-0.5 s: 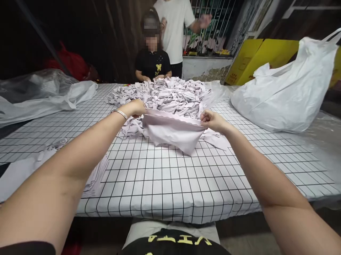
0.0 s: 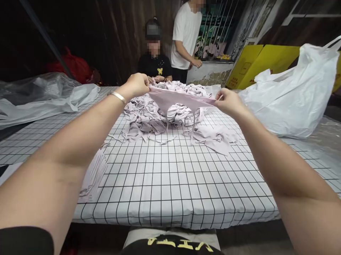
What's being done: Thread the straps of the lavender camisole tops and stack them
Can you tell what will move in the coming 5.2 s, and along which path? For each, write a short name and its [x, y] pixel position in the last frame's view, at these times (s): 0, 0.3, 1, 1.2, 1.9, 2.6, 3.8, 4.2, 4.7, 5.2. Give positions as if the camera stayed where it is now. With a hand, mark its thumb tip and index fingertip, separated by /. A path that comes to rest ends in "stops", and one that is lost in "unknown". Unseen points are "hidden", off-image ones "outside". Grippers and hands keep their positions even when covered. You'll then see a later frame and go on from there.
lavender camisole top: [181, 101] [182, 168] [180, 180] [185, 179] [184, 177] [183, 182] [180, 182] [179, 184] stops
left hand: [148, 95]/[149, 91] [145, 176]/[151, 174] [159, 171]/[159, 169] [169, 151]/[163, 151] [168, 119]/[169, 116] [170, 137]/[180, 134] [169, 175]/[166, 175] [170, 175]/[166, 177] [169, 177]/[164, 178] [169, 176]/[162, 178]
right hand: [212, 106]/[217, 103] [220, 176]/[220, 174] [199, 190]/[191, 181] [161, 199]/[156, 176] [160, 201]/[154, 178] [171, 142]/[175, 142] [173, 152]/[176, 152] [169, 168]/[173, 170] [170, 171]/[171, 172] [168, 171]/[170, 172]

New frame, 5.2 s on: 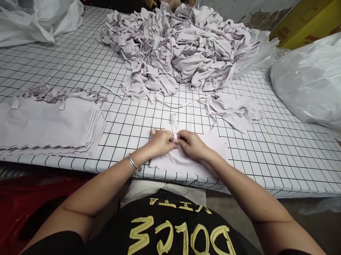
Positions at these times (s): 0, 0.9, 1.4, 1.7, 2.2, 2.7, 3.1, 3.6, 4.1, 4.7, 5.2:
lavender camisole top: [186, 157] [189, 153] [191, 150] [185, 146] [188, 141] [194, 149] [192, 150] [191, 145] [191, 146] [192, 150] [196, 152]
left hand: [178, 146]/[170, 147] [172, 184]/[176, 158] [185, 169]/[188, 145] [224, 184]/[231, 167] [233, 129]/[230, 133] [232, 124]/[244, 131] [229, 119]/[240, 123] [233, 132]/[226, 138] [226, 160]/[220, 159] [208, 147]/[198, 139] [205, 146]/[196, 143]
right hand: [178, 141]/[180, 142] [169, 100]/[172, 99] [225, 132]/[224, 129] [219, 117]/[215, 112] [229, 121]/[233, 118] [236, 166]/[243, 169] [237, 140]/[234, 143] [252, 148]/[246, 147] [234, 112]/[238, 114] [219, 129]/[220, 128] [222, 137]/[219, 133]

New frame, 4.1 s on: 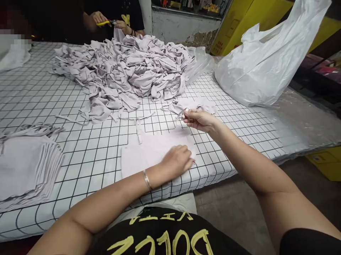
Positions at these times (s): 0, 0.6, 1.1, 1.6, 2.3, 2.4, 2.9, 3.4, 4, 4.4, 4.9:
lavender camisole top: [157, 152] [161, 156] [164, 158] [163, 158] [163, 159] [163, 160] [163, 160] [164, 159] [165, 154] stops
left hand: [190, 156]/[186, 157] [174, 149]/[165, 144] [171, 148]/[163, 148] [171, 144]/[170, 146] [169, 144]/[169, 147] [169, 144]/[168, 147] [168, 145]/[169, 147] [169, 144]/[169, 147] [160, 152]/[157, 138] [128, 164]/[120, 162] [134, 161]/[131, 162]
right hand: [184, 113]/[186, 114] [176, 131]/[178, 129] [180, 137]/[179, 133] [172, 141]/[173, 138] [173, 143]/[173, 141] [173, 143]/[173, 141] [172, 143]/[172, 143] [169, 143]/[175, 137] [175, 119]/[178, 117] [198, 150]/[202, 154] [195, 157]/[202, 155]

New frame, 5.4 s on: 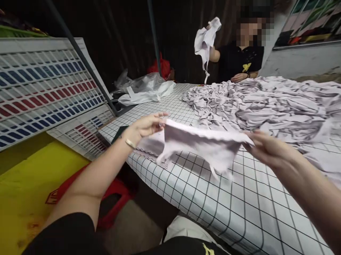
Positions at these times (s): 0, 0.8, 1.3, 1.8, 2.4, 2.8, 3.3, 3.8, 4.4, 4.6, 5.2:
lavender camisole top: [202, 144] [148, 140] [152, 142] [153, 141] [155, 141] [147, 140] stops
lavender camisole top: hidden [185, 116] [185, 116] [185, 116] [185, 116] [185, 116] [184, 116] [200, 107] [255, 179] [255, 192] [279, 196]
left hand: [165, 123]/[169, 114] [128, 138]/[133, 131] [142, 135]/[139, 128] [145, 137]/[141, 130] [145, 137]/[141, 130] [144, 138]/[140, 131] [182, 113]/[178, 114] [200, 98]/[202, 99] [226, 148]/[228, 143] [232, 159]/[229, 151] [315, 195]/[308, 192]

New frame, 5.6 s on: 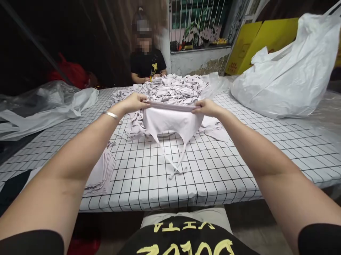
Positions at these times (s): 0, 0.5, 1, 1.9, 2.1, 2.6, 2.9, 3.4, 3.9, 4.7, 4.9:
lavender camisole top: [173, 122] [180, 153] [176, 172] [185, 170] [184, 168] [183, 175] [183, 174] [182, 173] [176, 176] stops
left hand: [150, 107]/[150, 105] [152, 165]/[160, 161] [157, 161]/[155, 163] [158, 115]/[160, 113] [158, 112]/[161, 114] [162, 125]/[169, 123] [161, 143]/[169, 142] [165, 165]/[162, 161] [169, 168]/[168, 165] [170, 167]/[169, 170] [170, 168]/[168, 170]
right hand: [193, 113]/[194, 112] [209, 154]/[204, 155] [195, 180]/[188, 169] [169, 194]/[161, 176] [158, 190]/[159, 178] [161, 127]/[163, 129] [162, 126]/[164, 126] [171, 126]/[171, 126] [172, 156]/[176, 152] [170, 164]/[173, 159] [169, 165]/[173, 160]

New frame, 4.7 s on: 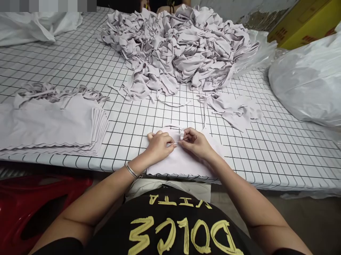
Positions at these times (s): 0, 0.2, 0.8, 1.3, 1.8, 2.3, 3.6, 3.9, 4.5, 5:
lavender camisole top: [183, 157] [183, 157] [183, 156] [186, 154] [190, 154] [191, 153] [186, 150] [185, 151] [184, 151] [192, 158]
left hand: [176, 145]/[174, 147] [176, 145]/[173, 147] [175, 144]/[172, 147] [169, 179]/[178, 164] [166, 181]/[178, 164] [165, 183]/[179, 167] [223, 187]/[232, 171] [223, 187]/[232, 171] [222, 187]/[231, 171] [236, 139]/[226, 144]
right hand: [179, 143]/[183, 137] [178, 144]/[183, 138] [174, 142]/[179, 137] [169, 115]/[171, 109] [173, 117]/[171, 109] [167, 105]/[166, 106] [216, 85]/[221, 87] [204, 102]/[209, 101] [204, 97]/[205, 97] [221, 91]/[222, 86]

